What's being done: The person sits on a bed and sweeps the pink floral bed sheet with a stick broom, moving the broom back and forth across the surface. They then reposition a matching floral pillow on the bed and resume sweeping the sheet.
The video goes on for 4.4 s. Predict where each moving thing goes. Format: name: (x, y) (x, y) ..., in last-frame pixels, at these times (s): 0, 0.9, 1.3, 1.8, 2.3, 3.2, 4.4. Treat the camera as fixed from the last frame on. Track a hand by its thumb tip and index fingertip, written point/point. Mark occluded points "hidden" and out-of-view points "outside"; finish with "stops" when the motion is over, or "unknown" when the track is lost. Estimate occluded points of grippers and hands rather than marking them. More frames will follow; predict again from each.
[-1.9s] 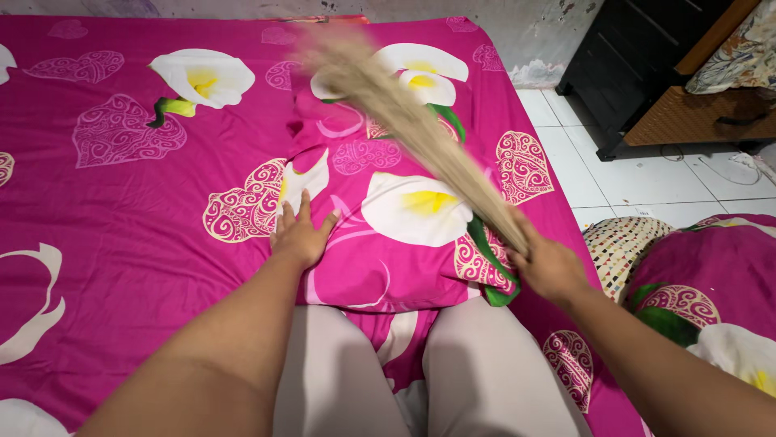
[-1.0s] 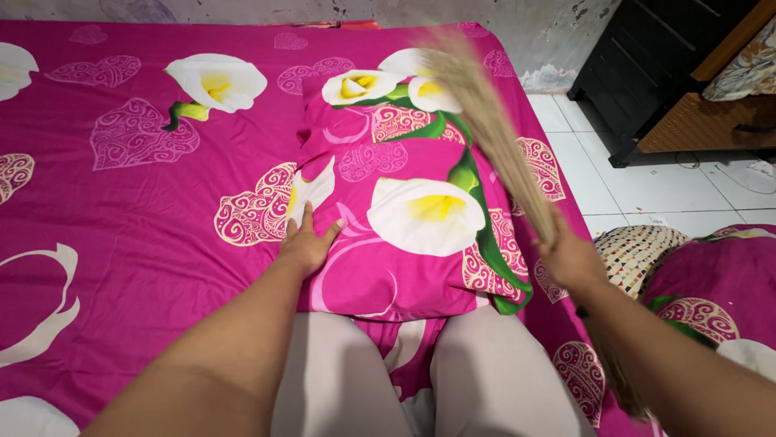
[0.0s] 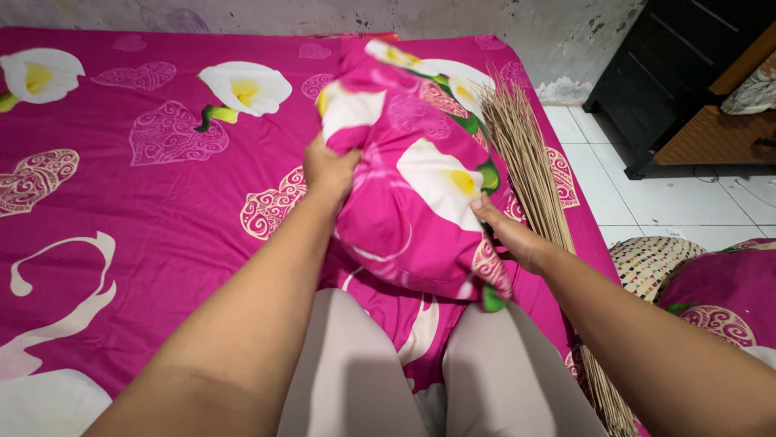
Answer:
pink floral pillow: (412, 176) (408, 193) (417, 198) (411, 199) (410, 199) (405, 113) (262, 56)
left hand: (361, 150)/(344, 129) (358, 286)/(373, 256) (305, 215)/(272, 208) (278, 253)/(269, 260) (295, 206)/(284, 239) (250, 117)/(248, 161) (112, 27)/(108, 64)
right hand: (473, 205)/(486, 197) (543, 188)/(554, 196) (527, 207)/(521, 215) (537, 215)/(535, 223) (534, 174)/(551, 171) (506, 79)/(499, 82) (384, 34)/(384, 34)

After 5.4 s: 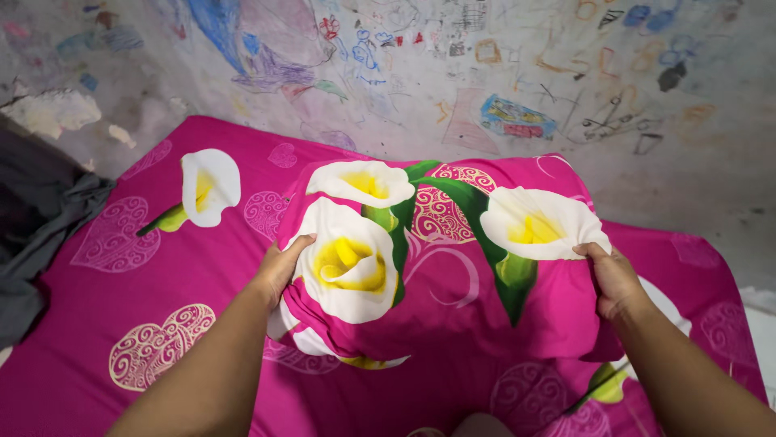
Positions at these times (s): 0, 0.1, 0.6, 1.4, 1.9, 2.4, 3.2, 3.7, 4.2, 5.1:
pink floral pillow: (443, 255) (440, 249) (432, 253) (425, 253) (396, 240) (390, 214) (365, 211) stops
left hand: (312, 233)/(293, 238) (316, 231)/(303, 235) (327, 231)/(315, 237) (311, 222)/(308, 220) (287, 188)/(287, 188) (297, 177)/(288, 153) (392, 207)/(393, 179) (496, 287)/(504, 251) (582, 369)/(580, 322) outside/(741, 420)
right hand: (577, 248)/(568, 241) (574, 236)/(565, 231) (550, 224)/(547, 222) (533, 230)/(527, 235) (493, 237)/(493, 238) (474, 218)/(479, 208) (519, 269)/(539, 266) outside outside outside

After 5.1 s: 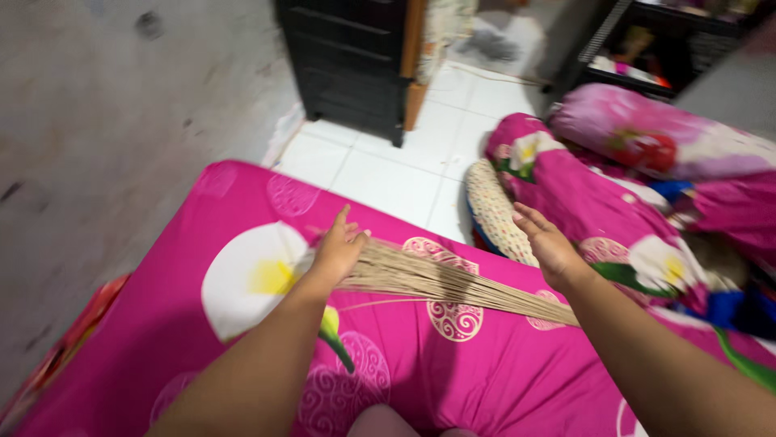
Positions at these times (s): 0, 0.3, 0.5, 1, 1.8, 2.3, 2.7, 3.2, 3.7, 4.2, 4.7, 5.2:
stick broom: (455, 285) (455, 285) (455, 285) (455, 285) (455, 285) (455, 285) (455, 285) (455, 285) (455, 285) (455, 285) (455, 285) (475, 261)
pink floral bolster: (582, 206) (582, 206) (582, 206) (582, 206) (582, 206) (571, 205) (558, 190) (553, 188) (499, 245) (450, 303) (366, 398) (353, 386)
left hand: (369, 231)/(345, 203) (403, 221)/(387, 189) (415, 217)/(404, 184) (440, 207)/(428, 175) (524, 216)/(502, 192) (513, 229)/(488, 210) (487, 216)/(458, 207) (475, 197)/(468, 224) (463, 251)/(471, 252) (463, 404)/(438, 375) outside outside
right hand: (518, 218)/(513, 206) (573, 246)/(571, 234) (619, 257)/(618, 246) (658, 265)/(656, 258) (637, 254)/(646, 250) (591, 271)/(620, 263) (568, 238)/(569, 247) (566, 188)/(558, 191) (565, 267)/(548, 270) (556, 383)/(531, 326) (503, 339)/(481, 300) (507, 293)/(500, 270)

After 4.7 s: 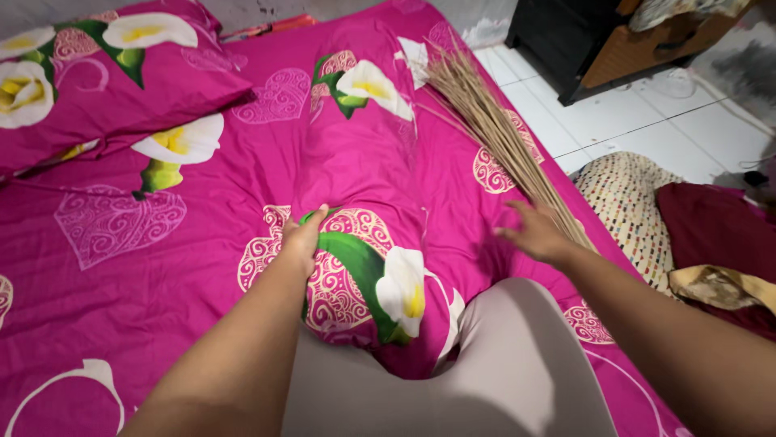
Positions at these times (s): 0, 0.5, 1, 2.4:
stick broom: (529, 176) (533, 195) (525, 191) (449, 135)
left hand: (330, 204)/(303, 210) (327, 222)/(286, 218) (331, 216)/(298, 187) (384, 242)/(358, 202)
right hand: (493, 231)/(505, 202) (540, 255)/(552, 234) (527, 231)/(542, 231) (452, 183)/(448, 120)

